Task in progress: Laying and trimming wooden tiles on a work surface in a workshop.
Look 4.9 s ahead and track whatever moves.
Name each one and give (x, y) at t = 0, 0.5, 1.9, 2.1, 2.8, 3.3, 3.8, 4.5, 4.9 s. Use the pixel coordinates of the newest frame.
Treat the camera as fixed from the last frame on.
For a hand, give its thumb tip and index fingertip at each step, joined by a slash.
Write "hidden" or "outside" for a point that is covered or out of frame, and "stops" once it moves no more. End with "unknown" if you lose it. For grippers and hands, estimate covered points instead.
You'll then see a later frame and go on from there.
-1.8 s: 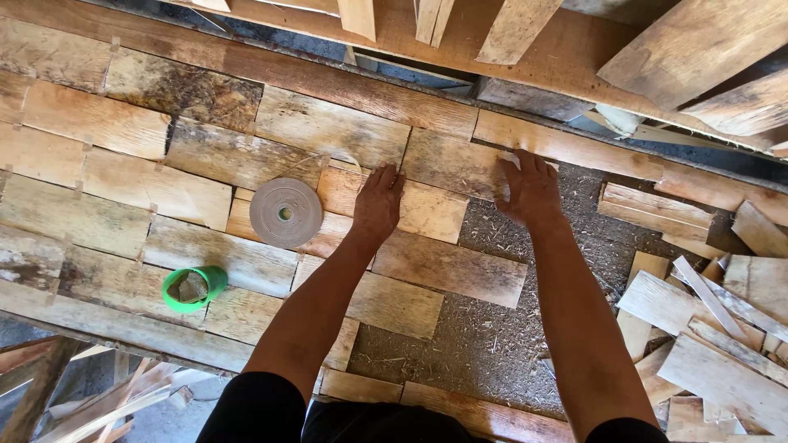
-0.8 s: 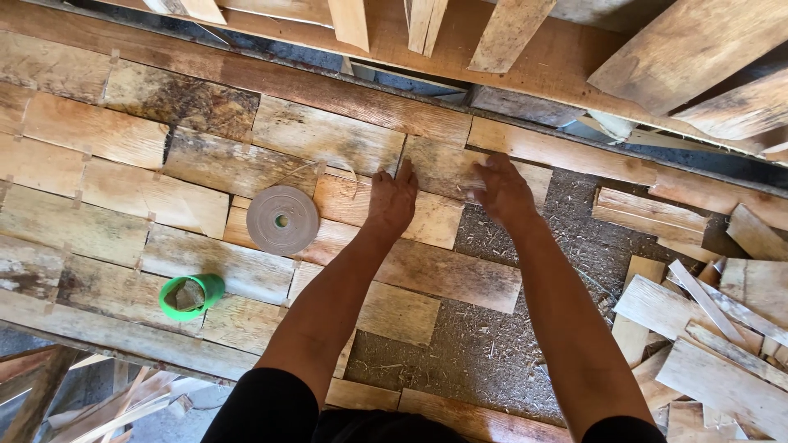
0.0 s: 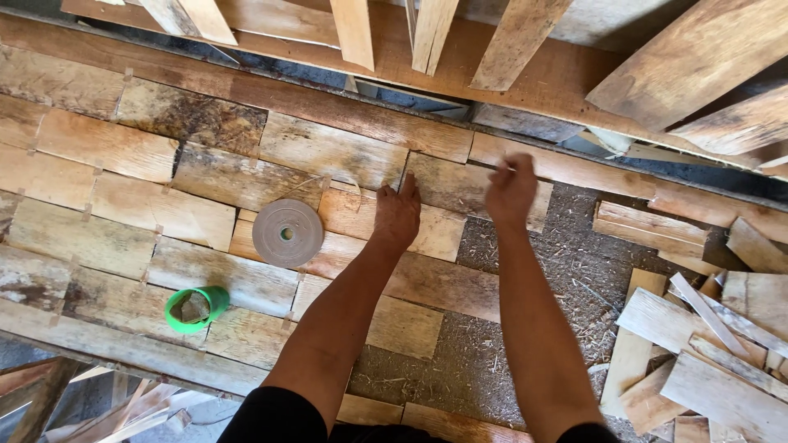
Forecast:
thin wood sliver: (506, 165) (677, 238) stops
left hand: (411, 211)/(412, 183) (412, 210)/(416, 185) (405, 205)/(416, 186) (406, 202)/(416, 185) (416, 210)/(420, 187) (412, 207)/(420, 187) (429, 247)/(426, 217) (431, 247)/(428, 219) (420, 250)/(429, 220)
right hand: (498, 165)/(501, 163) (509, 234)/(540, 210) (512, 226)/(538, 213) (487, 227)/(489, 216) (461, 225)/(468, 217) (460, 226)/(469, 214) (460, 223)/(468, 212) (461, 223)/(469, 210) (491, 236)/(499, 227)

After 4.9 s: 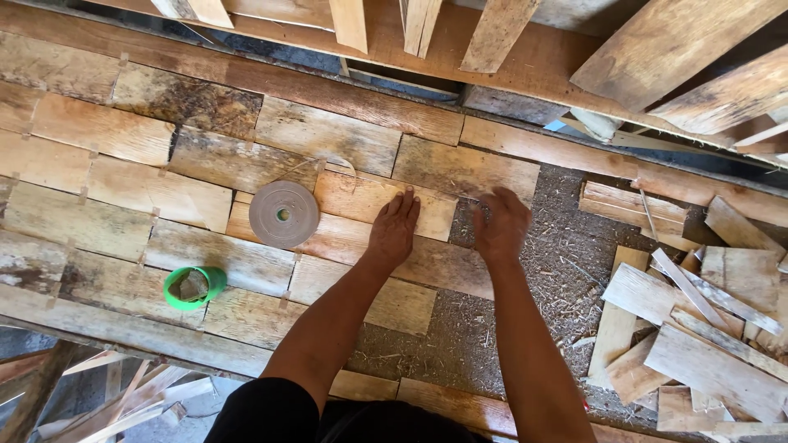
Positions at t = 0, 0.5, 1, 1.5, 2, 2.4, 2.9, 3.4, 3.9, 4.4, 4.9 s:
red utility knife: (585, 404) (557, 372) (555, 385) (473, 265) (386, 184) (387, 180) (386, 180) (385, 179) (391, 179) (395, 181) (409, 168)
right hand: (474, 209)/(482, 199) (557, 369)/(567, 363) (554, 386)/(565, 377) (484, 265)/(479, 249) (410, 189)/(400, 176) (416, 190)/(401, 174) (414, 190)/(402, 173) (407, 185)/(402, 177) (406, 185)/(398, 181) (422, 188)/(411, 174) (424, 180)/(414, 161)

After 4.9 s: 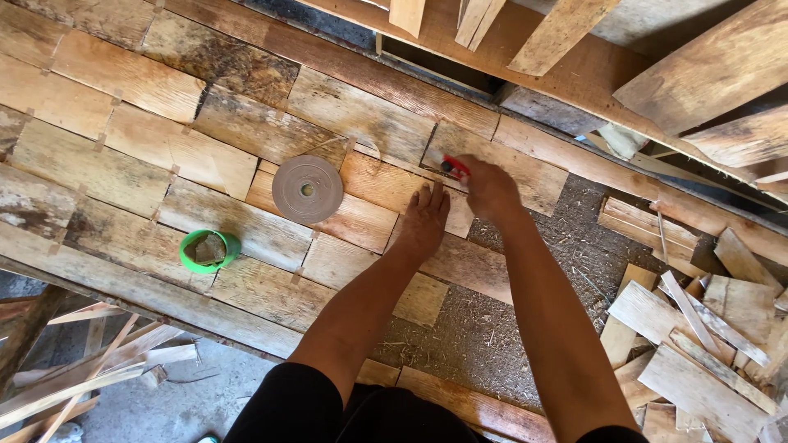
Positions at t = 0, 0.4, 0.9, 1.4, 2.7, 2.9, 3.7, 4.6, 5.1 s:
red utility knife: (458, 169) (568, 209) (597, 257) (608, 263) stops
left hand: (437, 222)/(444, 190) (436, 219)/(447, 178) (440, 220)/(443, 182) (439, 224)/(448, 191) (457, 202)/(440, 160) (456, 203)/(440, 160) (448, 196)/(455, 162) stops
right hand: (462, 183)/(454, 163) (559, 220)/(561, 194) (563, 274)/(606, 252) (527, 221)/(565, 175) (536, 216)/(552, 180) (536, 216)/(551, 180) (515, 185)/(535, 158) (489, 160)/(506, 126) (502, 177)/(531, 145)

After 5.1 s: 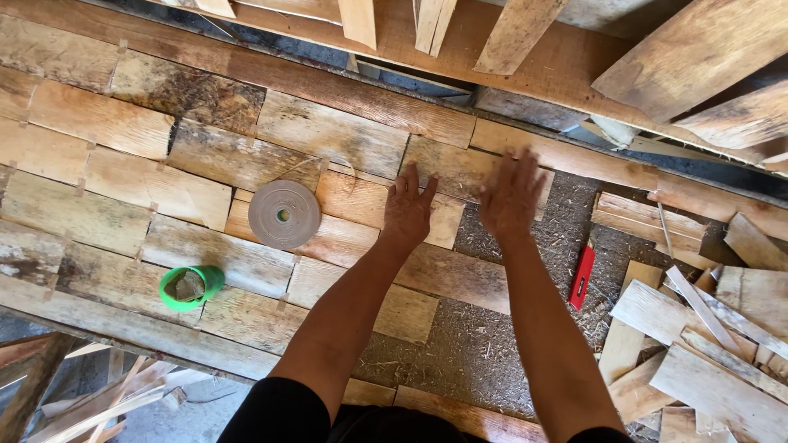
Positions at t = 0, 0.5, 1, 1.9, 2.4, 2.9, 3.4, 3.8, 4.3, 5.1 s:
stained rectangular wooden tile: (475, 175) (479, 179) (478, 177) (474, 175) (475, 178) (475, 182) (479, 184) (495, 190) stops
red utility knife: (582, 274) (582, 274) (582, 274) (582, 274) (582, 274) (592, 273) (593, 278) (597, 278) (494, 203) (476, 187)
left hand: (430, 208)/(434, 175) (430, 212)/(434, 175) (430, 211)/(434, 174) (431, 205)/(433, 176) (429, 206)/(444, 179) (430, 200)/(444, 180) (434, 212)/(427, 165) (428, 202)/(442, 179) (453, 204)/(465, 186) (449, 202)/(468, 184)
right hand: (483, 185)/(510, 149) (503, 211)/(541, 191) (501, 213)/(535, 190) (497, 215)/(533, 187) (513, 226)/(546, 196) (565, 274)/(596, 270) (567, 279)/(596, 275) (572, 277)/(593, 276) (483, 211)/(500, 183) (475, 201)/(489, 173)

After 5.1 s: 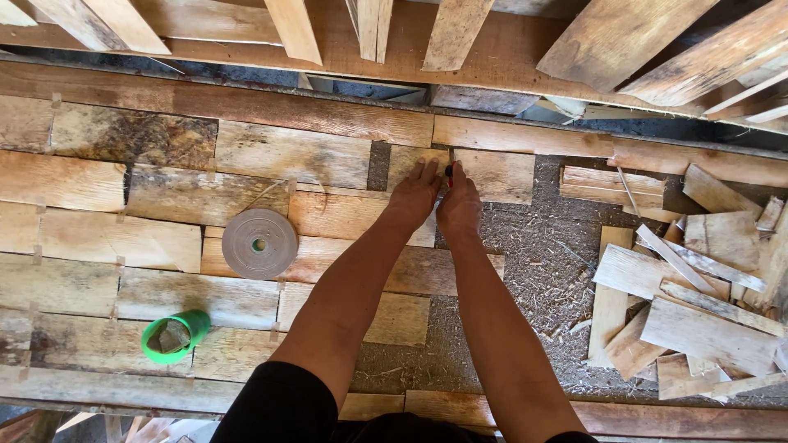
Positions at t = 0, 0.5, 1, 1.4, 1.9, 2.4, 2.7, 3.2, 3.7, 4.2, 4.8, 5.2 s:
red utility knife: (451, 174) (448, 170) (451, 171) (451, 172) (451, 168) (449, 167) (454, 165) (473, 181) (538, 196) (463, 163) (458, 163) (548, 203)
right hand: (450, 189)/(458, 160) (451, 185)/(454, 156) (452, 187)/(455, 160) (454, 188)/(457, 159) (454, 183)/(457, 156) (452, 185)/(455, 156) (457, 176)/(457, 154) (470, 175)/(468, 159) (533, 207)/(532, 184) (479, 184)/(464, 158) (471, 180)/(461, 159) (532, 229)/(549, 194)

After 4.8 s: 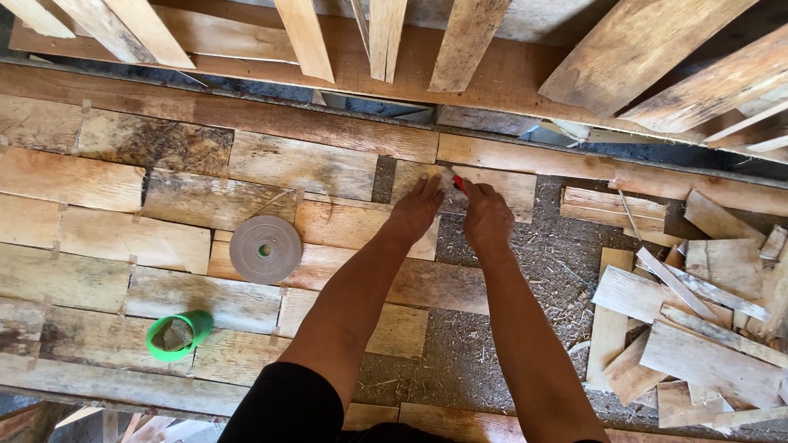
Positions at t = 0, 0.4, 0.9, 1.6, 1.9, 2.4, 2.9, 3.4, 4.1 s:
stained rectangular wooden tile: (463, 191) (466, 193) (465, 194) (457, 190) (454, 190) (452, 191) (450, 191) stops
red utility knife: (459, 183) (546, 226) (567, 280) stops
left hand: (426, 209)/(443, 189) (422, 211)/(438, 194) (411, 224)/(416, 207) (407, 226)/(406, 203) (410, 228)/(404, 201) (412, 229)/(402, 201) (413, 230)/(399, 200) (412, 229)/(400, 198) (409, 228)/(405, 198)
right hand: (475, 202)/(466, 181) (534, 253)/(552, 219) (530, 247)/(549, 228) (486, 221)/(513, 200) (486, 223)/(512, 203) (489, 226)/(505, 200) (489, 227)/(503, 203) (487, 228)/(500, 201) (484, 229)/(493, 202)

